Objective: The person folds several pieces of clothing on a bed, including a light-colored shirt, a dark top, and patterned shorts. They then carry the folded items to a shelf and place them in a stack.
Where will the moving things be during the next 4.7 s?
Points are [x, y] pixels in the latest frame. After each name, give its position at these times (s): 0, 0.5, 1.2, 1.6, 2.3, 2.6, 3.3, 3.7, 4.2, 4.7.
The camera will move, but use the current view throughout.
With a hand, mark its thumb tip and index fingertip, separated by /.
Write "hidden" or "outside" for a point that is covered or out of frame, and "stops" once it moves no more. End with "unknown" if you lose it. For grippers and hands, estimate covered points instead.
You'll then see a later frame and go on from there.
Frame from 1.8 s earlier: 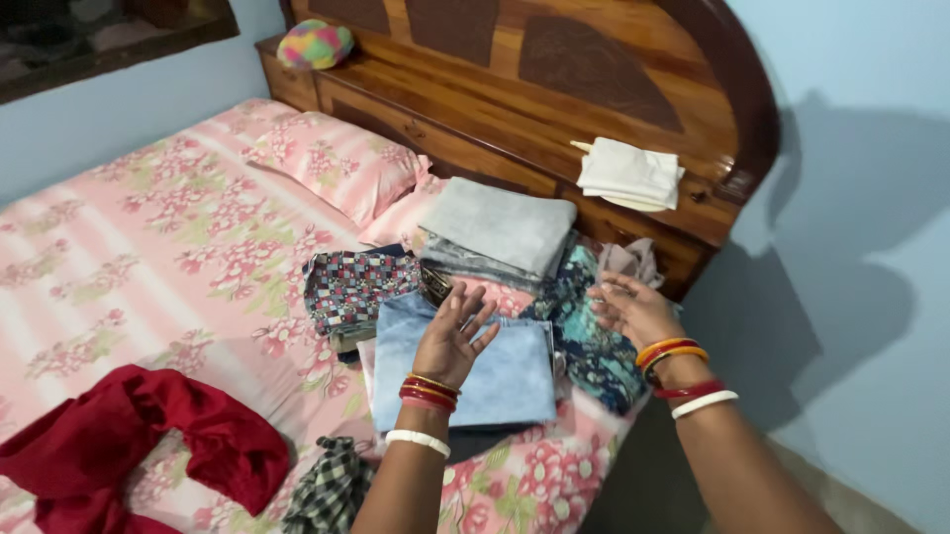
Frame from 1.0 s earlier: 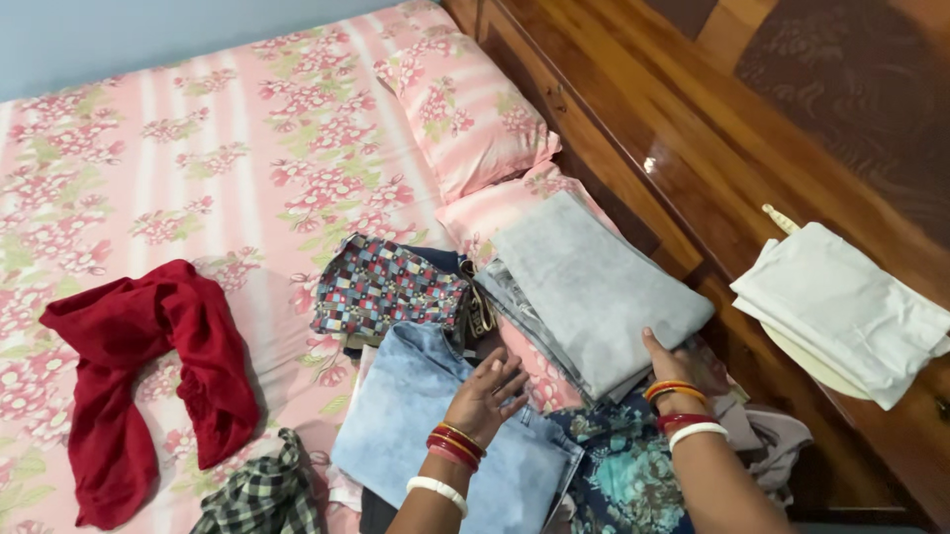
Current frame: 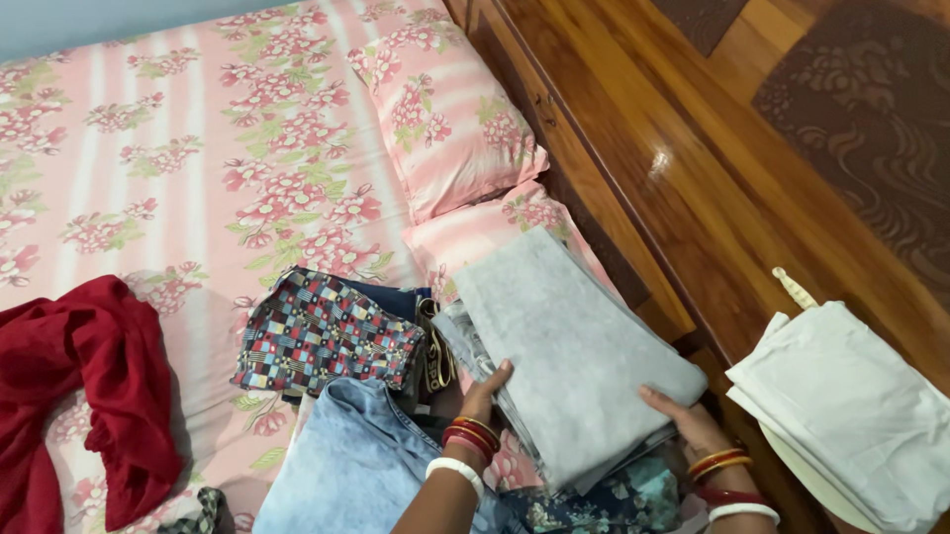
stack of folded grey jeans: [572, 356] [564, 340] outside outside hidden hidden hidden hidden hidden hidden
left hand: [507, 362]/[514, 363] [472, 358]/[480, 325] outside/[114, 521] outside unknown
right hand: [644, 391]/[643, 389] [664, 406]/[681, 354] outside outside outside unknown

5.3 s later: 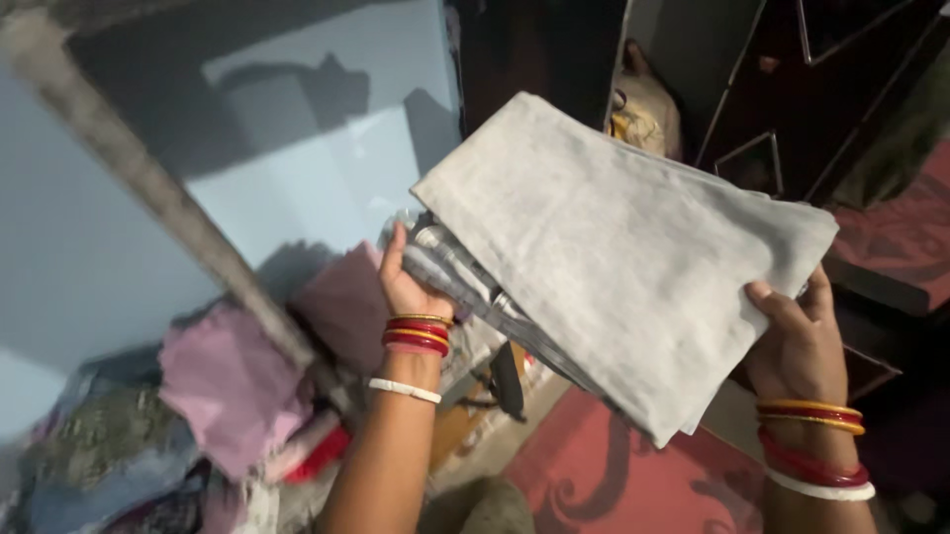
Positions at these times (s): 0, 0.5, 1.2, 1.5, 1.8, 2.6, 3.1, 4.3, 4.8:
stack of folded grey jeans: [623, 260] [474, 98] [490, 123] [498, 114] [498, 114] [498, 114] hidden hidden hidden
left hand: [400, 226]/[427, 219] [403, 168]/[399, 164] [440, 203]/[444, 212] [471, 210]/[476, 214] [449, 168]/[457, 173] [578, 150]/[609, 149] [770, 244]/[823, 261] unknown
right hand: [756, 293]/[788, 245] [591, 183]/[628, 151] [554, 197]/[579, 178] [552, 231]/[566, 218] [566, 206]/[576, 196] [725, 239]/[742, 230] outside unknown

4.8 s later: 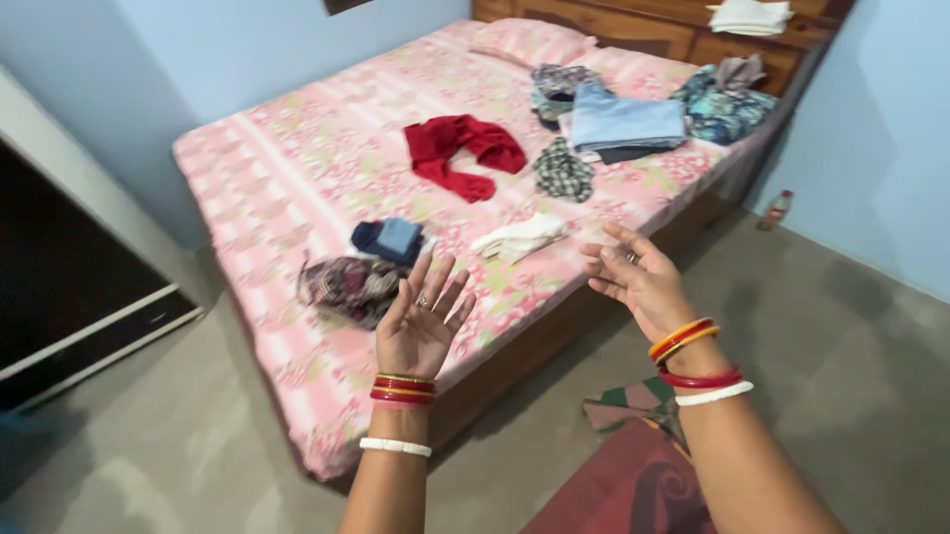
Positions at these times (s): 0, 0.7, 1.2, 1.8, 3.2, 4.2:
folded light blue jeans: [626, 119] [626, 119] [626, 119] [626, 119] [623, 134] [646, 167]
left hand: [399, 283]/[430, 253] [567, 130]/[584, 122] [589, 78]/[603, 72] [566, 58]/[575, 57] [584, 128]/[577, 139] [606, 179]/[597, 189]
right hand: [608, 251]/[605, 229] [725, 124]/[724, 115] [721, 77]/[722, 71] [688, 55]/[689, 54] [662, 124]/[670, 125] [682, 142]/[681, 142]

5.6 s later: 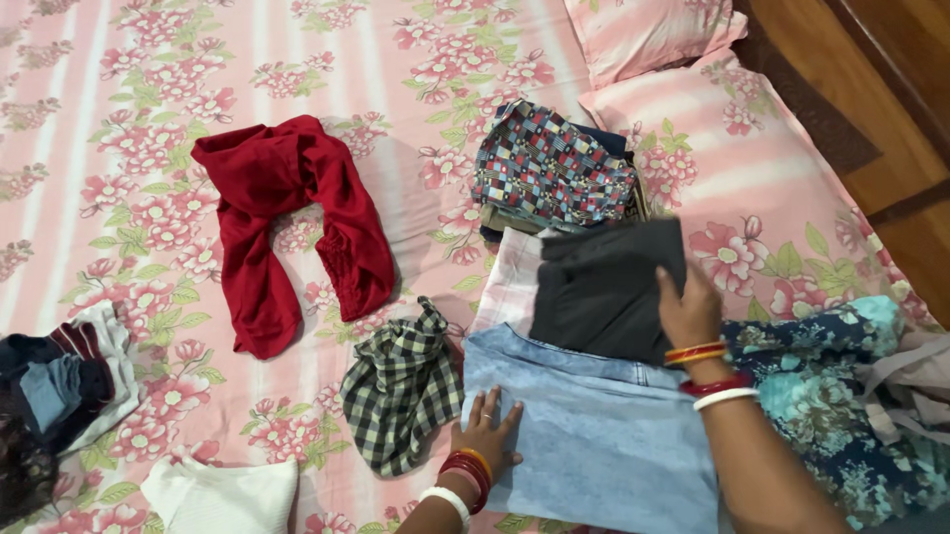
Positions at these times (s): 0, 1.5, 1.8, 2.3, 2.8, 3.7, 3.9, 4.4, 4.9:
folded light blue jeans: [594, 438] [495, 360] stops
folded black trousers: [609, 294] [586, 445] [588, 434] stops
folded pile with multicolour checked shorts on top: [554, 171] [554, 171] [554, 171] [554, 171] [554, 171] [554, 171] [554, 171] [502, 149] [469, 161]
bundle of folded khaki and brown shorts: [557, 225] [557, 225] [557, 225] [557, 225] [557, 225] [566, 234] [568, 229] [588, 192] [564, 171]
left hand: [520, 460]/[521, 401] [504, 450]/[479, 416] [514, 430]/[494, 390] [532, 408]/[517, 369] [539, 405]/[520, 345] [541, 391]/[521, 341] [540, 392]/[522, 342] [574, 206]/[524, 150] [535, 176]/[491, 151]
right hand: [661, 269]/[671, 254] [654, 454]/[683, 391] [604, 457]/[628, 392] [602, 402]/[606, 376] [639, 315]/[634, 305] [620, 216]/[616, 219] [612, 213]/[607, 211] [595, 209]/[594, 209] [575, 204]/[577, 204]

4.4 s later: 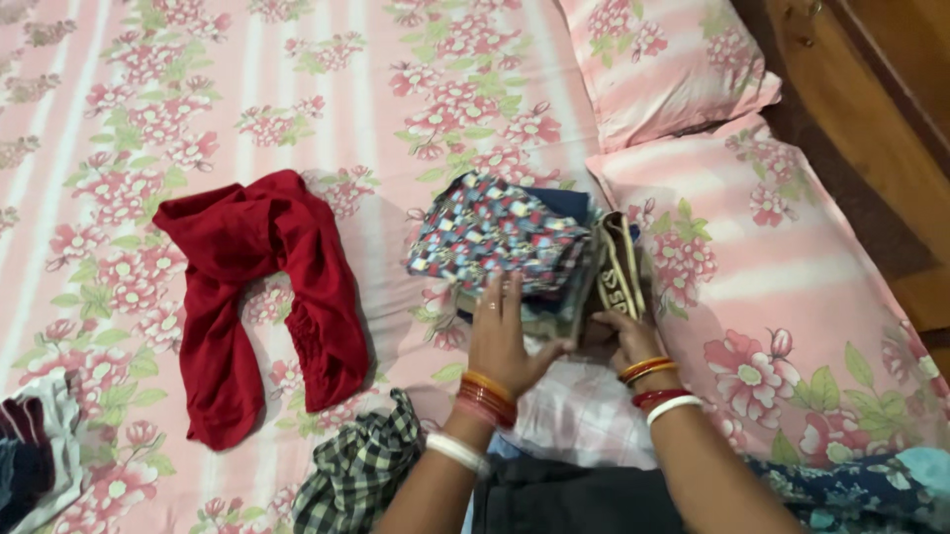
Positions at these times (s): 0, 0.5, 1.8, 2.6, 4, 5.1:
folded light blue jeans: [502, 451] [502, 451] [502, 451] [502, 451] [502, 451] [463, 525]
folded black trousers: [576, 500] [576, 500] [576, 500] [576, 500] [576, 500] outside
folded pile with multicolour checked shorts on top: [497, 242] [464, 242] [474, 223] [442, 256] stops
bundle of folded khaki and brown shorts: [594, 297] [566, 275] [569, 265] [726, 335] outside outside
left hand: [568, 345]/[510, 277] [529, 288]/[481, 251] [493, 259]/[455, 245] [531, 368]/[507, 335] outside outside
right hand: [602, 312]/[602, 312] [578, 310]/[580, 310] [578, 300]/[587, 288] [781, 388]/[779, 332] outside outside

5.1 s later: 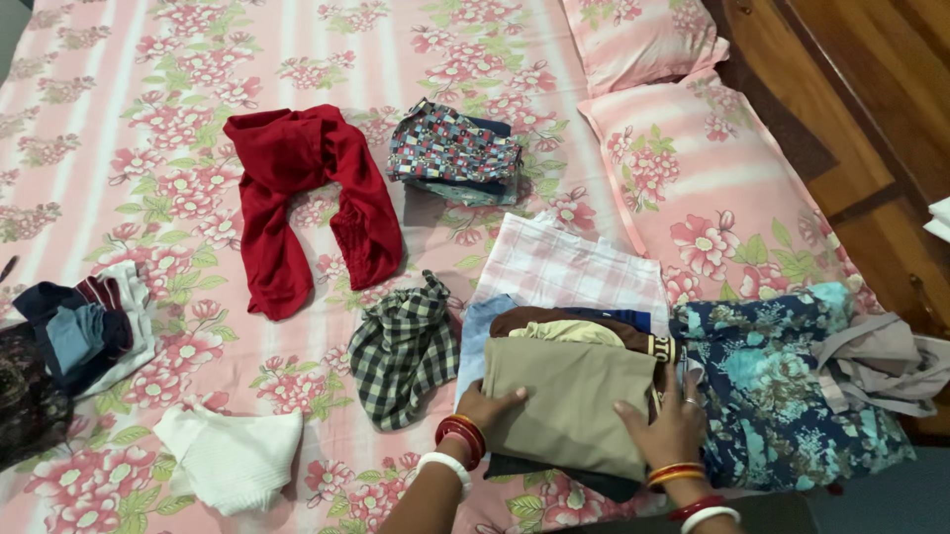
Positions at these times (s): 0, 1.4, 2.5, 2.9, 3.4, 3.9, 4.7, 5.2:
folded light blue jeans: [478, 349] [250, 390] outside outside outside stops
folded black trousers: [586, 478] [471, 510] outside [41, 530] hidden hidden hidden outside
bundle of folded khaki and brown shorts: [572, 400] [431, 408] outside [21, 474] outside outside outside [4, 483]
pale yellow garment: [572, 332] [389, 308] outside outside outside outside outside [66, 318]
left hand: [525, 395]/[491, 382] [317, 481]/[280, 431] outside outside outside outside outside outside
right hand: [617, 407]/[670, 369] [535, 374]/[529, 326] [10, 437]/[15, 395] [96, 398]/[90, 351] outside/[8, 408] [25, 443]/[29, 418] outside [51, 308]/[66, 285]

